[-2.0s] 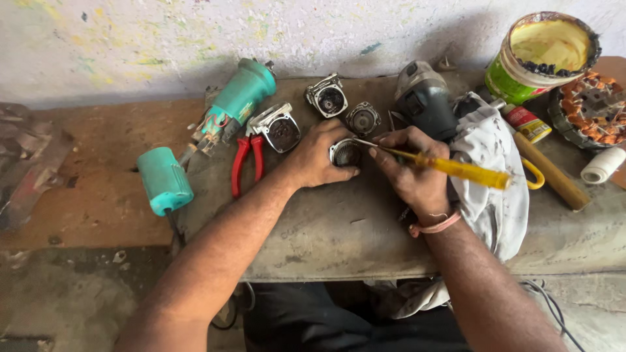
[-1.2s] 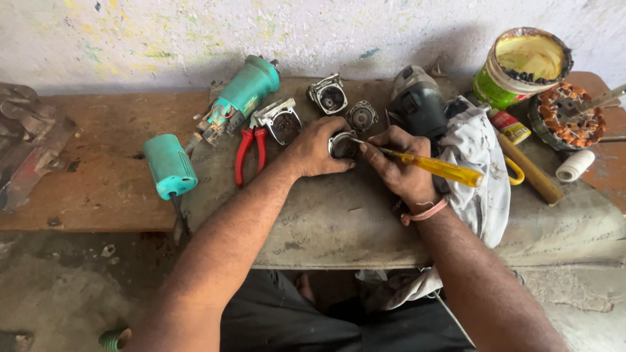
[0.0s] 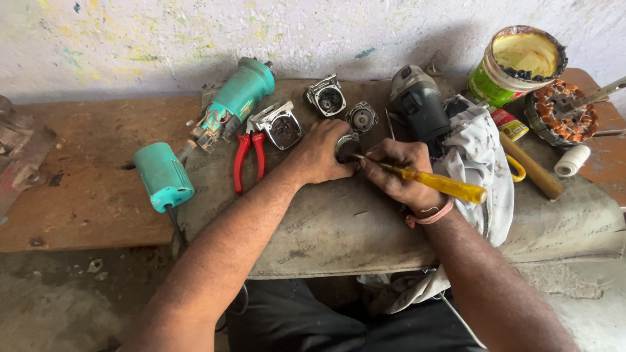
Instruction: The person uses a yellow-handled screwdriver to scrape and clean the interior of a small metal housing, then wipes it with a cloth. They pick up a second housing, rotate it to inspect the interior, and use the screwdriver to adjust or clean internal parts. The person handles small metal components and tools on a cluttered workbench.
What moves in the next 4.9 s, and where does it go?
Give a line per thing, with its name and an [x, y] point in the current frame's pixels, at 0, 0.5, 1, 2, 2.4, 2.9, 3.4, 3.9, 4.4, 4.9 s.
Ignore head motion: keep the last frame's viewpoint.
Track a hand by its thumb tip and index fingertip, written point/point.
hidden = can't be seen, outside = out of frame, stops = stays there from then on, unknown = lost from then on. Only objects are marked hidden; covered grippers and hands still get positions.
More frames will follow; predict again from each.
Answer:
left hand: [354, 170]/[347, 125] [352, 170]/[346, 129] [353, 170]/[348, 127] [354, 169]/[350, 130] [354, 169]/[350, 132] [356, 170]/[351, 131] [347, 166]/[353, 134] stops
right hand: [366, 165]/[371, 161] [371, 152]/[379, 151] [368, 157]/[376, 157] [372, 152]/[381, 153] [369, 156]/[379, 159] [373, 150]/[383, 151] [381, 150]/[390, 152] [372, 154]/[382, 156] stops

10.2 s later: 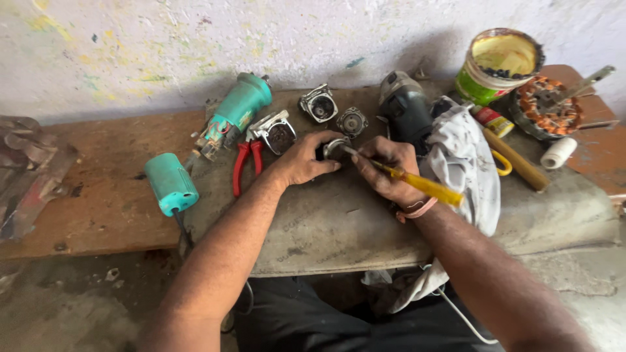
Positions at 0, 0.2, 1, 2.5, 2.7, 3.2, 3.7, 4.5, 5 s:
yellow-handled screwdriver: [403, 176] [441, 208] [439, 230] [421, 167] [409, 159] [405, 161] [402, 172] [407, 170] [398, 180]
grease-stained white cloth: [468, 174] [468, 174] [460, 159] [464, 166] stops
left hand: [339, 167]/[344, 137] [339, 148]/[333, 111] [436, 145]/[430, 136] [342, 170]/[339, 130] stops
right hand: [355, 156]/[364, 154] [400, 158]/[408, 157] [425, 181]/[431, 175] [372, 150]/[374, 148] [366, 142]/[370, 142] [362, 147]/[366, 144] [359, 151]/[364, 148] [360, 150]/[364, 148] [355, 157]/[359, 155]

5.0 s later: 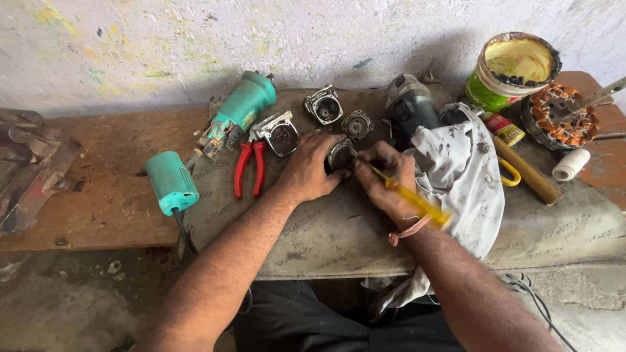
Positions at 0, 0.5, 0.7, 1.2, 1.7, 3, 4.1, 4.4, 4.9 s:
yellow-handled screwdriver: [400, 191] [410, 180] [404, 181] [402, 183] [405, 180] [406, 180] [398, 186] [399, 185] [402, 183]

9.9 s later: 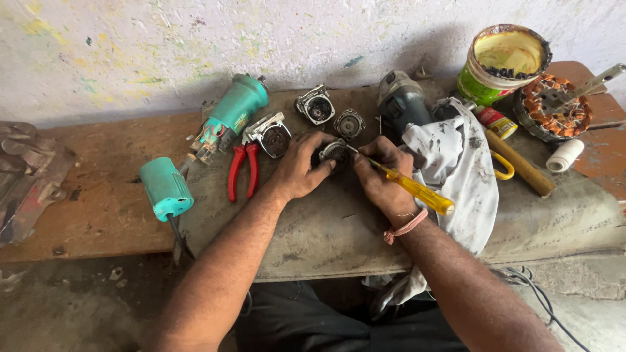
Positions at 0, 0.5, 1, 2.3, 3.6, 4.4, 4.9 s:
right hand: [357, 155]/[363, 155] [354, 160]/[359, 159] [356, 158]/[362, 157] [356, 157]/[360, 156] [349, 165]/[355, 164] stops

